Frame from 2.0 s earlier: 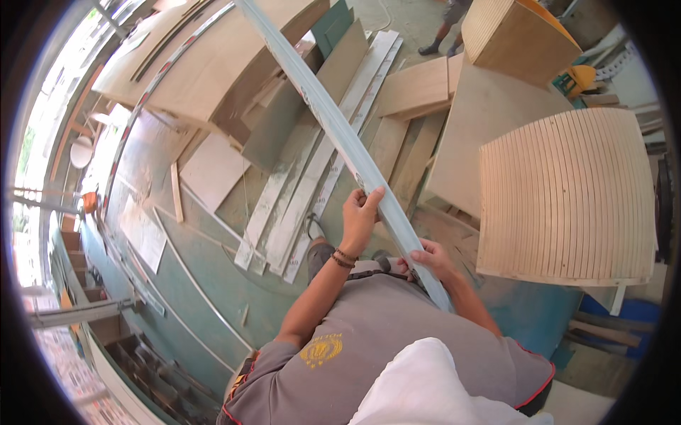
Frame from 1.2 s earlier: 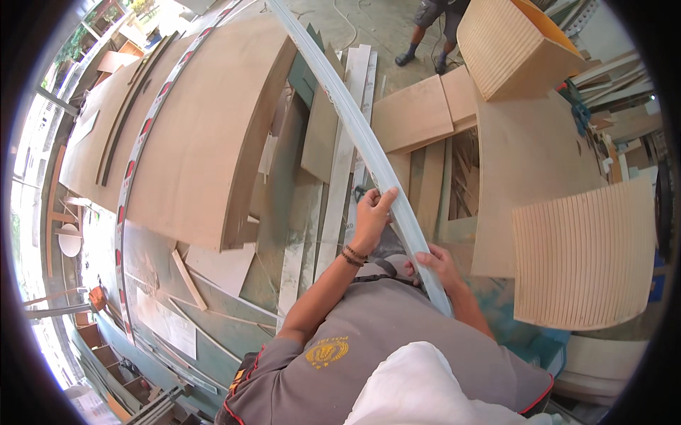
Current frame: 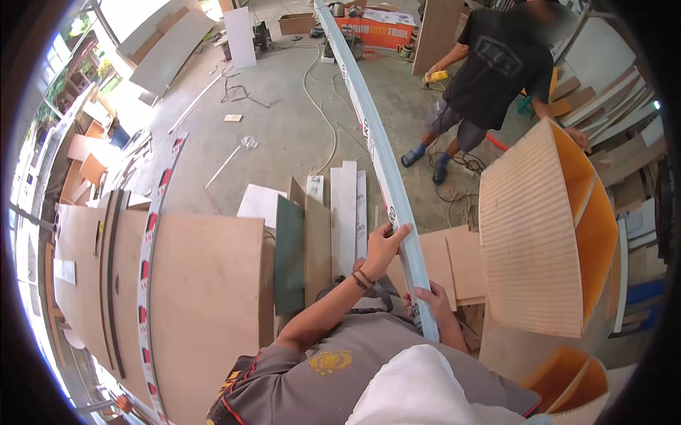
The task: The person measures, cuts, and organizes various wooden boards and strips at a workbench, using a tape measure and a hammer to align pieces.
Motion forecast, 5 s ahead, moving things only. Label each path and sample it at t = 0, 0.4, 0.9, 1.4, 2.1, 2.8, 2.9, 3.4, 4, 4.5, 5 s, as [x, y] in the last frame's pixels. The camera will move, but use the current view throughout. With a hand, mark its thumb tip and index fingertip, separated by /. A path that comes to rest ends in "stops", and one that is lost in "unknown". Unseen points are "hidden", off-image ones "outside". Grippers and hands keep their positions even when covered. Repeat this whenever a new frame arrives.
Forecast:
bundle of long pale strips with ARD print: [377, 143] [374, 74] [351, 24] [286, 6] [204, 10] [117, 54] [113, 65] [75, 125] [73, 171] [85, 181] [90, 181]
left hand: [408, 230]/[406, 232] [397, 131]/[392, 138] [365, 79]/[364, 87] [300, 50]/[305, 55] [228, 39]/[230, 43] [167, 61]/[165, 64] [160, 68]/[157, 72] [126, 100]/[123, 110] [107, 124]/[108, 136] [113, 128]/[117, 132] [115, 125]/[120, 129]
right hand: [416, 293]/[410, 289] [404, 181]/[400, 186] [366, 66]/[363, 74] [291, 33]/[293, 38] [219, 31]/[220, 36] [152, 65]/[153, 67] [145, 75]/[145, 76] [113, 110]/[112, 114] [103, 133]/[103, 138] [108, 141]/[108, 147] [113, 142]/[113, 145]

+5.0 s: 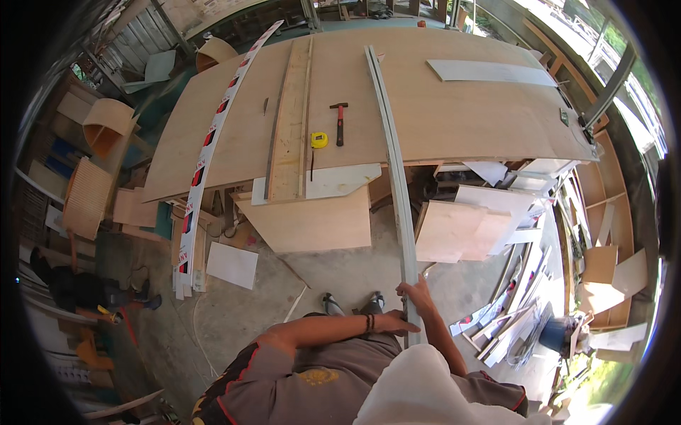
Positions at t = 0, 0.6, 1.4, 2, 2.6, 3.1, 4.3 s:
bundle of long pale strips with ARD print: [398, 175] [401, 183] [406, 167] [417, 223] [432, 277] [432, 295] [410, 178]
left hand: [419, 330]/[413, 327] [416, 283]/[413, 284] [403, 233]/[403, 244] [421, 287]/[418, 284] [431, 293]/[422, 293] [434, 293]/[425, 295] [420, 303]/[420, 301]
right hand: [400, 288]/[405, 282] [418, 351]/[417, 345] [410, 244]/[412, 251] [455, 310]/[456, 311] [415, 372]/[423, 370] [410, 369]/[416, 365] [426, 346]/[424, 349]

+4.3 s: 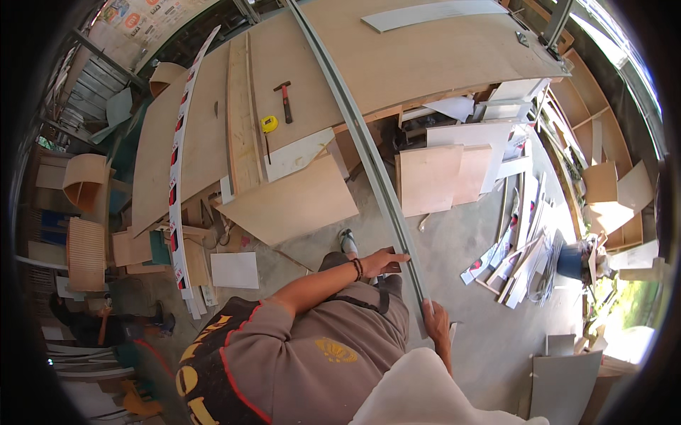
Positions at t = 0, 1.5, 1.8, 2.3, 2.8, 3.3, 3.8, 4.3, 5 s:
bundle of long pale strips with ARD print: [360, 133] [350, 123] [352, 118] [360, 99] [344, 73] [351, 76] [383, 68] [369, 57] [333, 38]
left hand: [406, 258]/[408, 256] [402, 226]/[399, 230] [400, 215]/[400, 220] [394, 173]/[398, 180] [345, 179]/[348, 186] [350, 151]/[355, 154] [319, 167]/[324, 172] [301, 210]/[306, 217] [255, 183]/[259, 181]
right hand: [425, 302]/[427, 305] [408, 297]/[419, 286] [416, 298]/[427, 284] [438, 261]/[445, 251] [415, 201]/[430, 185] [390, 153]/[401, 146] [462, 162]/[472, 155] [412, 114]/[415, 101] [294, 122]/[293, 113]

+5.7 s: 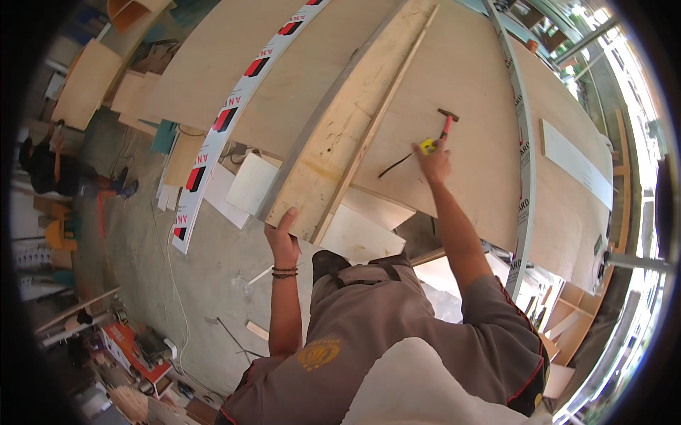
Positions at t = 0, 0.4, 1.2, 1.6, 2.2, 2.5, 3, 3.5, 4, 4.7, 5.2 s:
hammer with red and black handle: [444, 133] [483, 131] [403, 173] [402, 175] [453, 80] [443, 75] [444, 73] [506, 146] [541, 184] [555, 187] [552, 189]
yellow tape measure: [428, 147] [470, 143] stops
wooden T-shaped jig with white crosspiece: [346, 122] [392, 132] [378, 147] [392, 133] [381, 147] [384, 146] [393, 136] [466, 87] [487, 42] outside [437, 11]
left hand: [294, 211]/[286, 199] [321, 236]/[311, 208] [323, 237]/[348, 222] [314, 243]/[340, 229] [263, 308]/[269, 298] [270, 315]/[275, 304] [269, 312]/[274, 301] [318, 226]/[319, 193] [435, 83]/[427, 62] [427, 1]/[417, 3] [405, 25]/[401, 30]
right hand: [417, 146]/[437, 146] [468, 154]/[469, 149] [422, 198]/[420, 175] [419, 203]/[417, 180] [452, 101]/[457, 93] [443, 91]/[448, 84] [446, 93]/[449, 85] [496, 161]/[502, 157] [527, 200]/[534, 196] [540, 205]/[544, 203] [544, 206]/[549, 204]

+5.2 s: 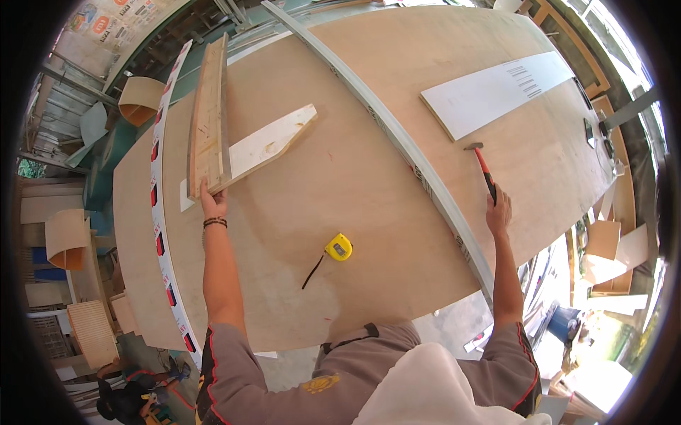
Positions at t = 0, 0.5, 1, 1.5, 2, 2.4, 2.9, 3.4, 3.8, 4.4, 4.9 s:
bundle of long pale strips with ARD print: [404, 143] [404, 143] [404, 143] [379, 224] [348, 368] [351, 409] [305, 389] [286, 355] [306, 327] [362, 336] [323, 360]
long white strip with red and black logos: [156, 197] [156, 197] [156, 197] [156, 197] [156, 197] [156, 197] [156, 197] [156, 197] [185, 311] [149, 314] [180, 340]
hammer with red and black handle: [485, 173] [478, 164] [431, 128] [431, 137] stops
wooden T-shaped jig with white crosspiece: [210, 127] [228, 131] [217, 137] stops
left hand: [203, 178]/[210, 176] [231, 196]/[238, 207] [260, 269]/[265, 274] [301, 290]/[298, 286] [358, 279]/[358, 270] [416, 287]/[429, 281] [365, 334]/[371, 329] [235, 326]/[235, 316] [229, 372]/[206, 372] [176, 389]/[165, 382] [220, 404]/[200, 398]
right hand: [491, 195]/[497, 183] [480, 189]/[486, 181] [440, 170]/[452, 156] [447, 211]/[459, 204] [440, 339]/[448, 329] [439, 377]/[445, 370] [426, 363]/[431, 359] [418, 362]/[429, 357] [450, 363]/[461, 359] [486, 394]/[494, 390] [405, 374]/[415, 359]

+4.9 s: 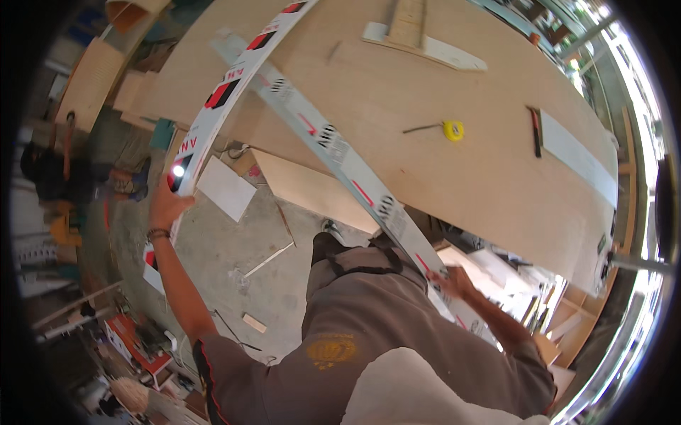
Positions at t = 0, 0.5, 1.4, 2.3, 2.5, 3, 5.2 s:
bundle of long pale strips with ARD print: [378, 202] [455, 185] [478, 149] [448, 117] [424, 107] [390, 93] [390, 93]
long white strip with red and black logos: [226, 90] [302, 73] [293, 78] [341, 96] [344, 96] [348, 113] [359, 171]
left hand: [187, 198]/[168, 175] [274, 224]/[245, 205] [293, 233]/[262, 215] [341, 248]/[307, 235] [345, 263]/[309, 250] [345, 417]/[311, 413] [201, 109]/[205, 98]
right hand: [427, 277]/[434, 272] [458, 218]/[455, 186] [460, 173]/[468, 145] [426, 143]/[435, 118] [393, 124]/[396, 111] [354, 36]/[343, 46] [500, 230]/[489, 209]

